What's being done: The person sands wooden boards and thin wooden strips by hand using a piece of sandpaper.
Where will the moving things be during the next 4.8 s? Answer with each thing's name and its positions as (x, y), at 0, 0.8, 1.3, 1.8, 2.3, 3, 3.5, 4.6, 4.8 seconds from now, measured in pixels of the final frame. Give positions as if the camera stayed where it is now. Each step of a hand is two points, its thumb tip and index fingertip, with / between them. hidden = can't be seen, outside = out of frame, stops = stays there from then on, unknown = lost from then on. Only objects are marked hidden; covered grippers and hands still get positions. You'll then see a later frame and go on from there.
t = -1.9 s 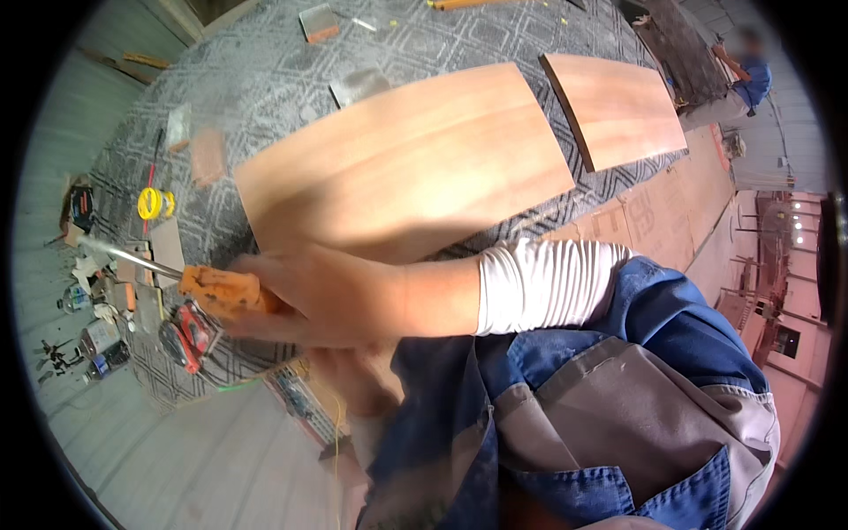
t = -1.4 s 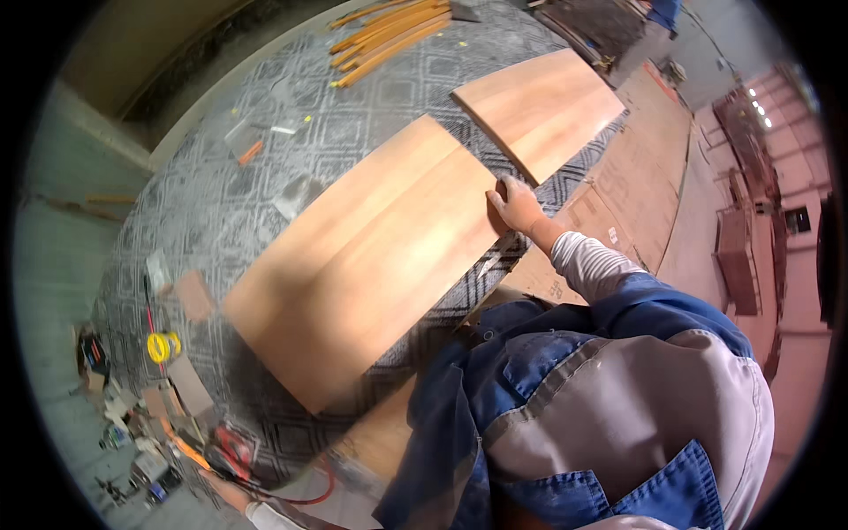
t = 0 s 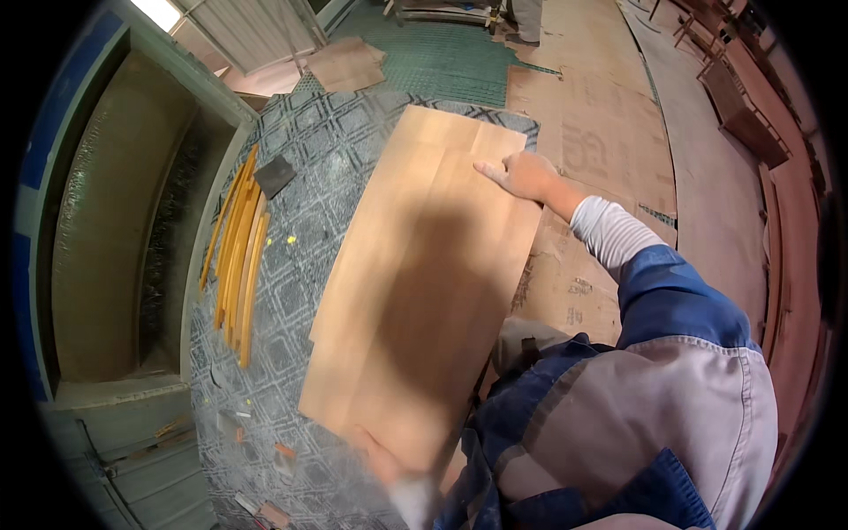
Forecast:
wide light wooden board: (417, 285) (424, 226) (472, 291) (499, 304) (634, 288) (736, 264) (771, 245) (789, 263) (789, 264)
left hand: (356, 429)/(361, 426) (351, 353)/(365, 360) (375, 279)/(372, 287) (464, 240)/(455, 244) (601, 232)/(581, 236) (710, 199)/(695, 207) (765, 175)/(755, 178) (793, 219)/(784, 219) (791, 213)/(784, 215)
right hand: (478, 166)/(512, 181) (472, 130)/(492, 137) (554, 241)/(558, 252) (560, 273)/(557, 278) (679, 304)/(668, 293) (753, 311)/(739, 311) (773, 317)/(763, 313) (787, 302)/(779, 304) (788, 308)/(780, 311)

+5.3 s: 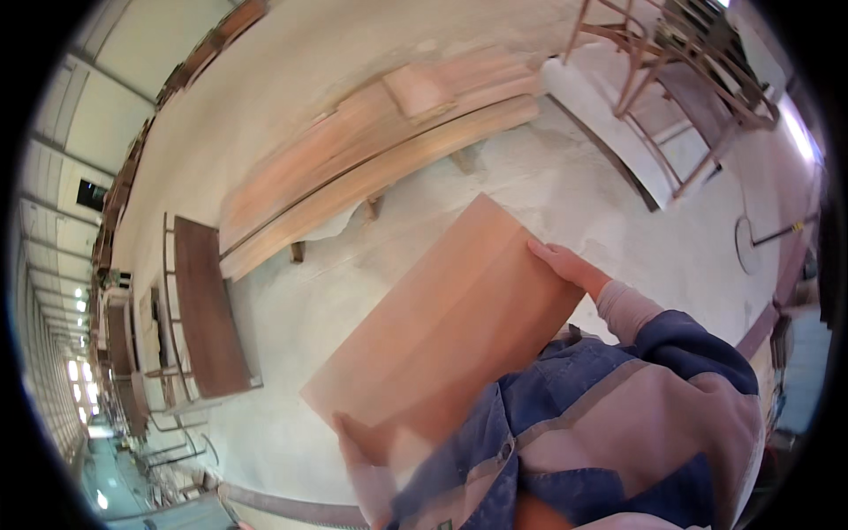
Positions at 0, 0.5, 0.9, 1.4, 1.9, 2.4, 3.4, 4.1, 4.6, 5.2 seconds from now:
wide light wooden board: (444, 331) (351, 252) (320, 208) (305, 170) (313, 157) (322, 152) (327, 145) stops
left hand: (333, 415)/(355, 403) (289, 348)/(312, 347) (269, 301)/(292, 304) (278, 245)/(299, 251) (309, 212)/(323, 221) (317, 199)/(332, 206) (352, 256)/(356, 266) (401, 249)/(412, 255) (390, 226)/(400, 232) (447, 370)/(458, 369)
right hand: (533, 243)/(535, 256) (392, 169)/(414, 185) (349, 138)/(380, 146) (311, 129)/(336, 127) (303, 128)/(318, 121) (314, 121)/(329, 116) (388, 147)/(397, 150) (367, 137)/(376, 135) (385, 170)/(387, 169) (389, 310)/(387, 305)

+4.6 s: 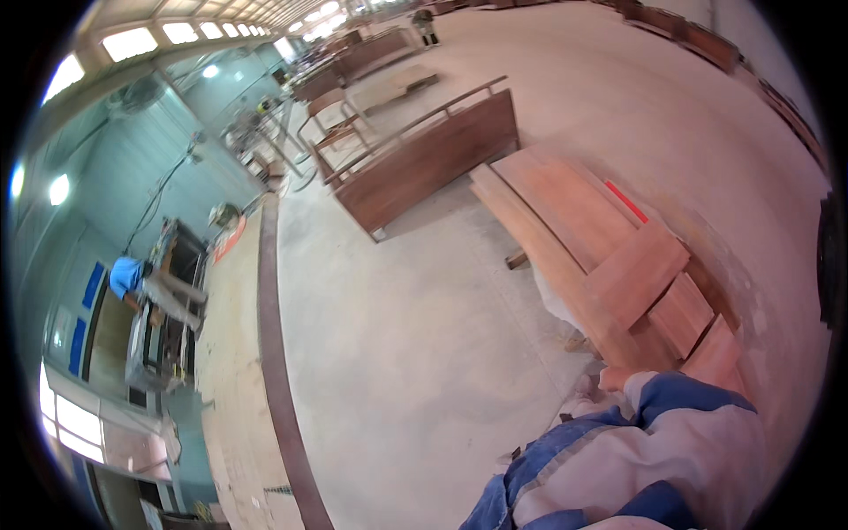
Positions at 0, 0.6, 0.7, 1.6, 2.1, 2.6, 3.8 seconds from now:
left hand: (526, 432)/(522, 440) (388, 488)/(392, 493) (368, 494)/(372, 500) outside outside outside unknown
right hand: (600, 389)/(604, 387) (444, 429)/(450, 424) (422, 431)/(427, 427) (265, 519)/(269, 514) (249, 506)/(250, 498) outside unknown

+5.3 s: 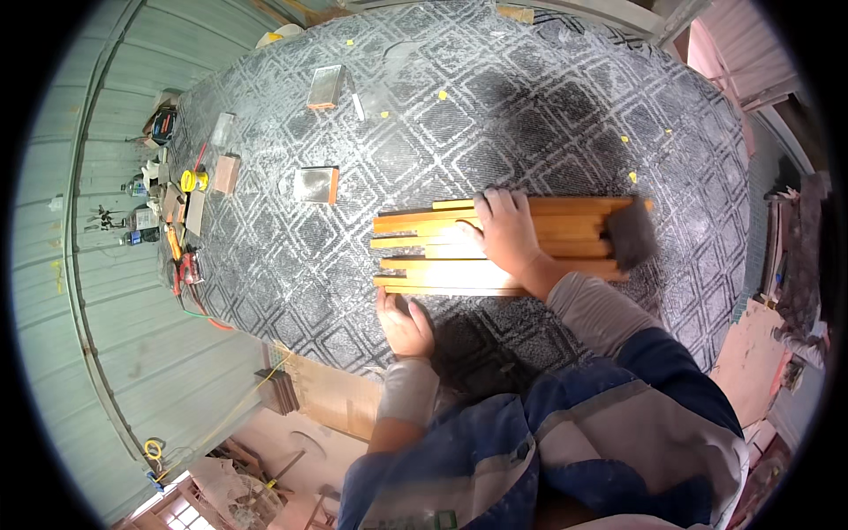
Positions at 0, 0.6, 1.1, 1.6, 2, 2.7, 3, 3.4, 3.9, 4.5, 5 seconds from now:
bunch of thin orange wooden strips: (504, 246) (499, 265) (487, 271) (514, 272) (510, 280) (503, 279) stops
dark square sandpaper sheet: (631, 236) (615, 286) (497, 194) (439, 167) stops
grey sanding block with orange edge: (315, 185) (315, 185) (315, 185) (321, 178) (325, 182) (378, 195) (388, 198) (392, 204) (384, 198) (364, 229) (338, 213)
whitish sandpaper-wrapped block: (223, 129) (223, 129) (223, 129) (223, 129) (223, 129) (223, 129) (223, 129) (228, 119) (237, 159) (241, 244) (271, 285)
left hand: (413, 305)/(392, 291) (432, 311)/(417, 294) (416, 314)/(423, 305) (415, 320)/(428, 310) (409, 324)/(417, 314) (280, 214)/(263, 200) (228, 149)/(212, 146) (240, 123)/(222, 122) (220, 166)/(240, 140) (256, 263)/(231, 213) (276, 294)/(277, 262)
right hand: (466, 226)/(480, 199) (610, 279)/(632, 260) (488, 208)/(482, 169) (343, 197)/(326, 169) (333, 194)/(339, 179) (395, 230)/(394, 194) (403, 229)/(400, 198) (404, 239)/(396, 206) (393, 229)/(390, 202) (373, 248)/(359, 204) (288, 296)/(286, 251)

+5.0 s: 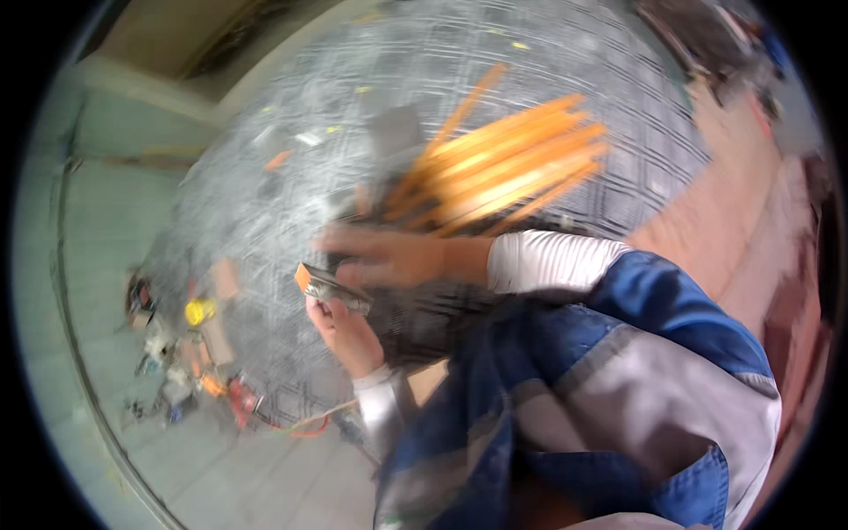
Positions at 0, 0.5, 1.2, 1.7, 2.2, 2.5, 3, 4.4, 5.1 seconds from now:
bunch of thin orange wooden strips: (501, 166) (505, 173) (507, 168) (507, 176) (509, 171) (506, 164) (496, 169) (496, 191) (513, 204)
pale curved wooden strip: hidden (514, 183) (514, 183) (514, 183) (523, 182) (531, 184) (498, 225) (305, 267) (305, 267)
whitish sandpaper-wrapped block: (331, 289) (572, 220) (599, 167) (606, 173) (612, 175) (631, 140) (635, 150) stops
left hand: (341, 297)/(323, 278) (468, 266)/(445, 247) (461, 247)/(446, 234) (477, 259)/(459, 239) (475, 231)/(457, 213) (469, 233)/(457, 222) (440, 276)/(430, 284) (409, 247)/(389, 235) (432, 236)/(413, 219)
right hand: (354, 279)/(327, 245) (560, 228)/(572, 202) (590, 170)/(607, 155) (599, 167)/(606, 159) (601, 174)/(617, 160) (620, 145)/(644, 121) (535, 158)/(524, 142) (517, 181)/(504, 163) (528, 189)/(518, 182)

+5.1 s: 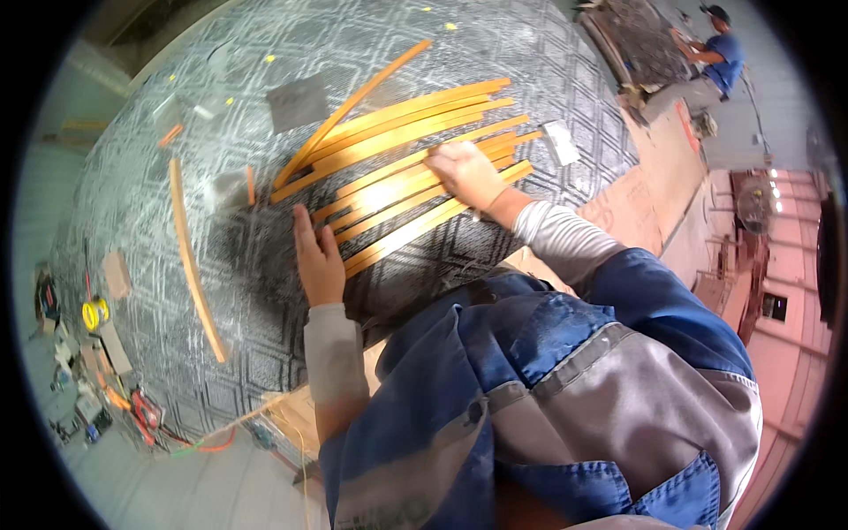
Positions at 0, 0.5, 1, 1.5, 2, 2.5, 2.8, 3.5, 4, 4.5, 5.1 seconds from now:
bunch of thin orange wooden strips: (417, 192) (426, 187) (423, 207) (428, 205) (426, 191) (422, 195) (421, 195) (423, 191) (426, 179) (439, 172) (452, 174)
whitish sandpaper-wrapped block: (560, 142) (560, 142) (560, 142) (560, 142) (560, 142) (560, 142) (560, 142) (560, 142) (560, 142) (548, 138) (424, 168)
left hand: (324, 227)/(304, 206) (335, 217)/(314, 197) (326, 227)/(324, 220) (392, 237)/(358, 200) (411, 236)/(372, 187) (319, 228)/(317, 248) (319, 232)/(316, 247) (413, 246)/(365, 190) (415, 227)/(371, 175) (423, 220)/(386, 164) (427, 224)/(388, 171)
right hand: (436, 175)/(424, 167) (500, 128)/(497, 116) (502, 150)/(501, 141) (482, 173)/(484, 141) (465, 167)/(463, 138) (507, 139)/(518, 151) (504, 137)/(517, 146) (456, 164)/(459, 132) (458, 145)/(462, 125) (536, 144)/(554, 126) (440, 182)/(434, 154)

